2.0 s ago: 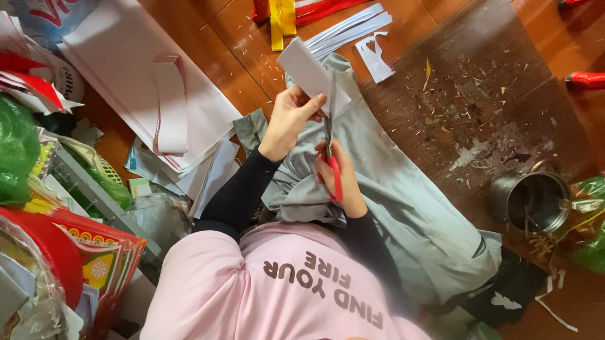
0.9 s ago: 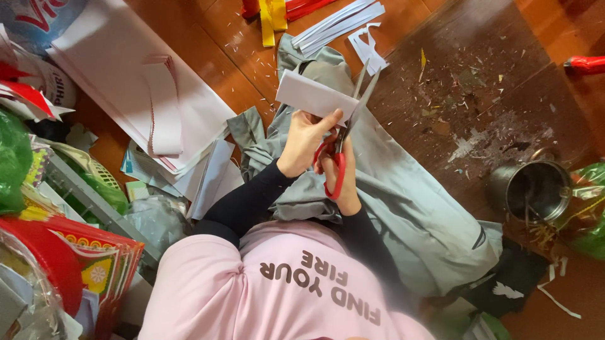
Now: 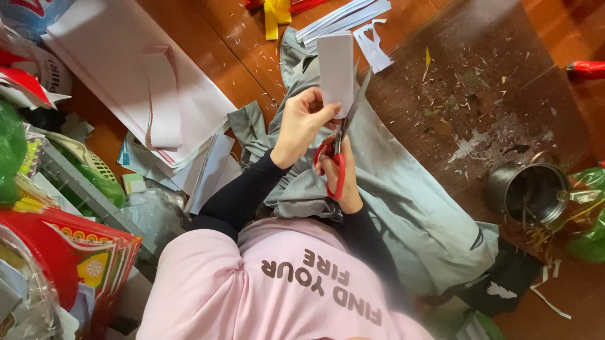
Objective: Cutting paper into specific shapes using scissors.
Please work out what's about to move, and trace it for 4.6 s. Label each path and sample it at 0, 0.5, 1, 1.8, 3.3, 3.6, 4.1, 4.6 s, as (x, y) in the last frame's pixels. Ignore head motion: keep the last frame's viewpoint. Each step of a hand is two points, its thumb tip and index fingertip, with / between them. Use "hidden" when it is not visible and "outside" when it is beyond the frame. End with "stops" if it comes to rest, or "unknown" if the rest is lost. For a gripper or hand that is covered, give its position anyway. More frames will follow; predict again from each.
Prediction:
red-handled scissors: (339, 140) (335, 145) (333, 148) (335, 146) (335, 141) (329, 144) (321, 136) (307, 131)
folded white paper: (336, 74) (342, 75) (339, 79) (344, 94) (334, 110) (324, 115) (321, 118) (262, 113)
left hand: (336, 104)/(336, 103) (327, 100)/(327, 93) (321, 103)/(323, 96) (333, 106)/(333, 113) (332, 92)/(331, 94) (325, 94)/(319, 100) (315, 95)/(314, 99) (281, 84)/(283, 84)
right hand: (322, 156)/(326, 142) (322, 161)/(323, 151) (324, 161)/(324, 156) (324, 156)/(324, 145) (322, 152)/(321, 142) (319, 157)/(318, 149) (309, 151)/(309, 139) (300, 144)/(299, 136)

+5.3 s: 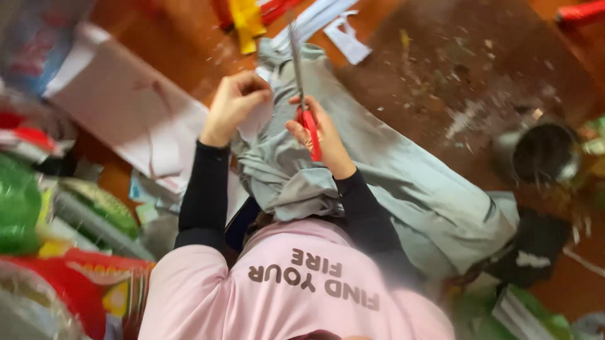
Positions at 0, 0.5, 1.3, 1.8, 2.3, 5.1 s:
red-handled scissors: (303, 106) (322, 109) (319, 100) (353, 93) (362, 95) (355, 118)
folded white paper: (255, 117) (303, 125) (292, 126) (323, 110) (328, 108) (329, 141)
left hand: (266, 96)/(267, 94) (312, 94)/(312, 95) (289, 106)/(288, 106) (291, 118)/(292, 116) (287, 108)/(286, 110) unknown
right hand: (286, 124)/(291, 104) (308, 119)/(316, 99) (300, 119)/(311, 97) (332, 106)/(342, 89) (338, 106)/(349, 92) (338, 136)/(343, 119)

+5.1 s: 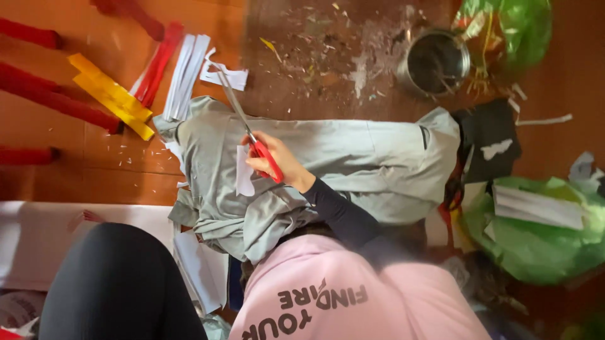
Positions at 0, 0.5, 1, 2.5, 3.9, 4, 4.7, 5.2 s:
red-handled scissors: (251, 138) (253, 135) (227, 141) (216, 189) (218, 189) (218, 189) (219, 185) (220, 183)
folded white paper: (245, 171) (238, 167) (217, 174) (176, 175) (170, 176) (163, 174) (174, 171) (178, 172)
right hand: (248, 162)/(243, 145) (244, 161)/(241, 143) (222, 168)/(218, 152) (218, 203)/(213, 197) (218, 206)/(215, 195) (218, 207)/(214, 196) (219, 203)/(217, 191) (219, 199)/(220, 192)

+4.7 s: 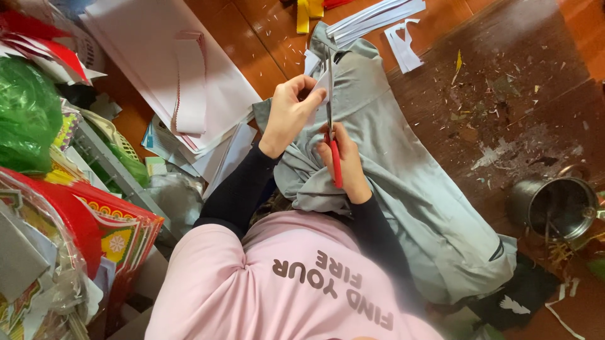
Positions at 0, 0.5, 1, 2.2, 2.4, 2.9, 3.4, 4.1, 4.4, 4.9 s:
folded white paper: (322, 87) (325, 91) (331, 91) (327, 83) (331, 85) (332, 82) (338, 86) (335, 79) stops

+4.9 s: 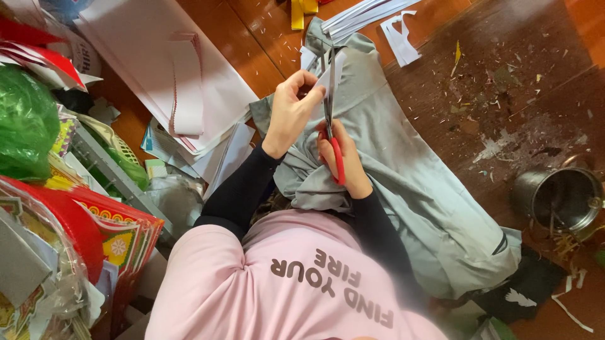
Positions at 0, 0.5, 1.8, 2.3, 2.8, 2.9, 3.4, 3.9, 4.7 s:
folded white paper: (329, 77) (322, 72) (315, 46) (324, 57) (327, 53) (332, 58) (335, 61) (327, 51) (329, 54)
left hand: (321, 87)/(319, 89) (318, 82)/(315, 86) (306, 75)/(304, 79) (313, 82)/(311, 87) (313, 77)/(310, 81) (316, 80)/(312, 85) (319, 83)/(315, 86) (319, 82)/(319, 85) (322, 85)/(323, 88)

